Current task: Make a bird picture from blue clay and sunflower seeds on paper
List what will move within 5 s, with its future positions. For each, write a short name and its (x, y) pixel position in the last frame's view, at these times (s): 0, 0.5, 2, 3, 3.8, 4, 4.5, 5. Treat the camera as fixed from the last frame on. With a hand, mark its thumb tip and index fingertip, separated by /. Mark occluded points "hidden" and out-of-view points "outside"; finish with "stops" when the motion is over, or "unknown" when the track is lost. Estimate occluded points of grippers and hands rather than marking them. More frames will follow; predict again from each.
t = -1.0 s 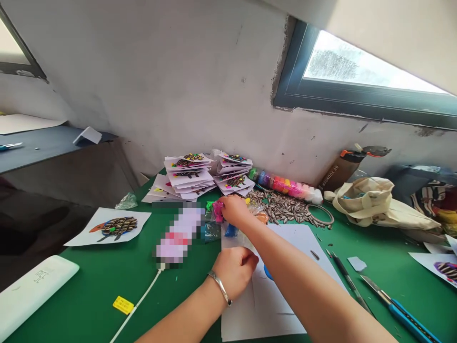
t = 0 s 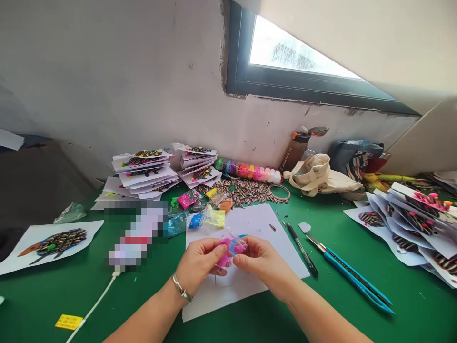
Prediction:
clear bag of pink clay: (228, 251) (229, 253) (228, 258) (230, 261) (228, 262) (228, 261) (226, 260) (226, 270)
left hand: (232, 245)/(232, 253) (238, 255)/(232, 267) (238, 259)/(239, 262) (239, 264)/(234, 277) (236, 257)/(224, 278) (237, 257)/(223, 278) (237, 258)/(224, 276) (236, 254)/(227, 273)
right hand: (233, 256)/(235, 254) (235, 252)/(244, 261) (232, 267)/(238, 273) (237, 255)/(237, 267) (237, 258)/(239, 267) (233, 261)/(235, 264) (232, 268)/(236, 267) (238, 287)/(237, 288)

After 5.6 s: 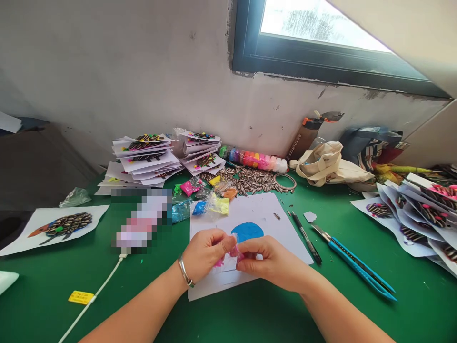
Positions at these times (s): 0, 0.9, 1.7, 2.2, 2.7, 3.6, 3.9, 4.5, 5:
clear bag of pink clay: (227, 253) (202, 222) (207, 207) (205, 206) (202, 210) stops
small piece of pink clay: (239, 254) (256, 227) (254, 224) (255, 224) (255, 225) hidden hidden (253, 226) (252, 228)
left hand: (239, 237)/(233, 255) (207, 207)/(206, 222) (206, 207)/(200, 199) (205, 210)/(203, 199) (208, 213)/(210, 207) (213, 217)/(215, 213) (224, 232)/(230, 229) (229, 260)/(233, 231) (230, 264)/(231, 231)
right hand: (240, 265)/(240, 270) (255, 219)/(249, 218) (253, 225)/(249, 223) (255, 224)/(251, 221) (257, 219)/(254, 221) (254, 220)/(252, 231) (253, 221)/(247, 223) (254, 223)/(250, 225) (253, 224)/(249, 227)

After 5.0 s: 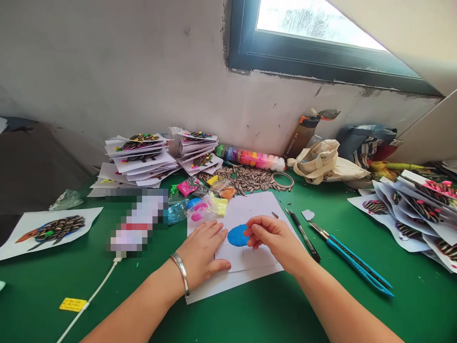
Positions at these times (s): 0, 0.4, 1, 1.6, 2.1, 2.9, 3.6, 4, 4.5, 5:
small piece of pink clay: (250, 228) hidden hidden hidden hidden (225, 242) stops
right hand: (251, 224)/(247, 228) (251, 223)/(248, 222) (247, 230)/(246, 237) (235, 238)/(228, 241) (228, 242)/(225, 246) (232, 253)/(223, 252) (236, 253)/(224, 248) (236, 250)/(225, 245) (240, 248)/(225, 242) (233, 252)/(225, 249)

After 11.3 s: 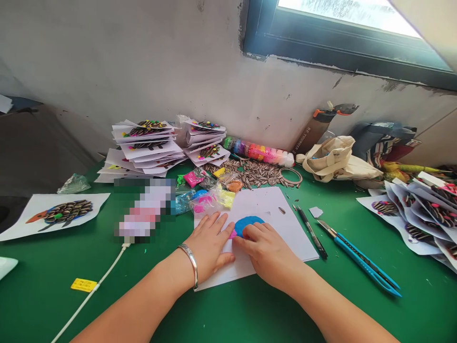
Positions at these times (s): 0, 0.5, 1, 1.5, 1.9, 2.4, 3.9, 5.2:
left hand: (232, 256)/(235, 225) (232, 256)/(235, 225) (232, 254)/(234, 225) (236, 256)/(234, 225) (242, 257)/(235, 225) (241, 257)/(239, 226) (238, 255)/(234, 225) (235, 258)/(232, 228)
right hand: (251, 246)/(235, 242) (252, 246)/(236, 240) (252, 244)/(235, 242) (254, 244)/(238, 240) (258, 240)/(238, 240) (268, 232)/(248, 231) (243, 261)/(234, 237) (243, 262)/(234, 240)

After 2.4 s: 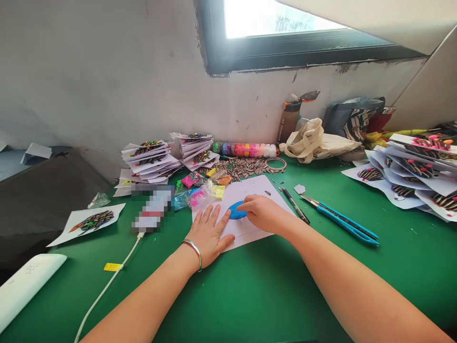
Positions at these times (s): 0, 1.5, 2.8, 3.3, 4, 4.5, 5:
left hand: (232, 235)/(230, 212) (229, 233)/(225, 212) (227, 236)/(224, 214) stops
right hand: (251, 211)/(235, 213) (232, 235)/(223, 219) (232, 236)/(224, 222) (229, 236)/(221, 216) stops

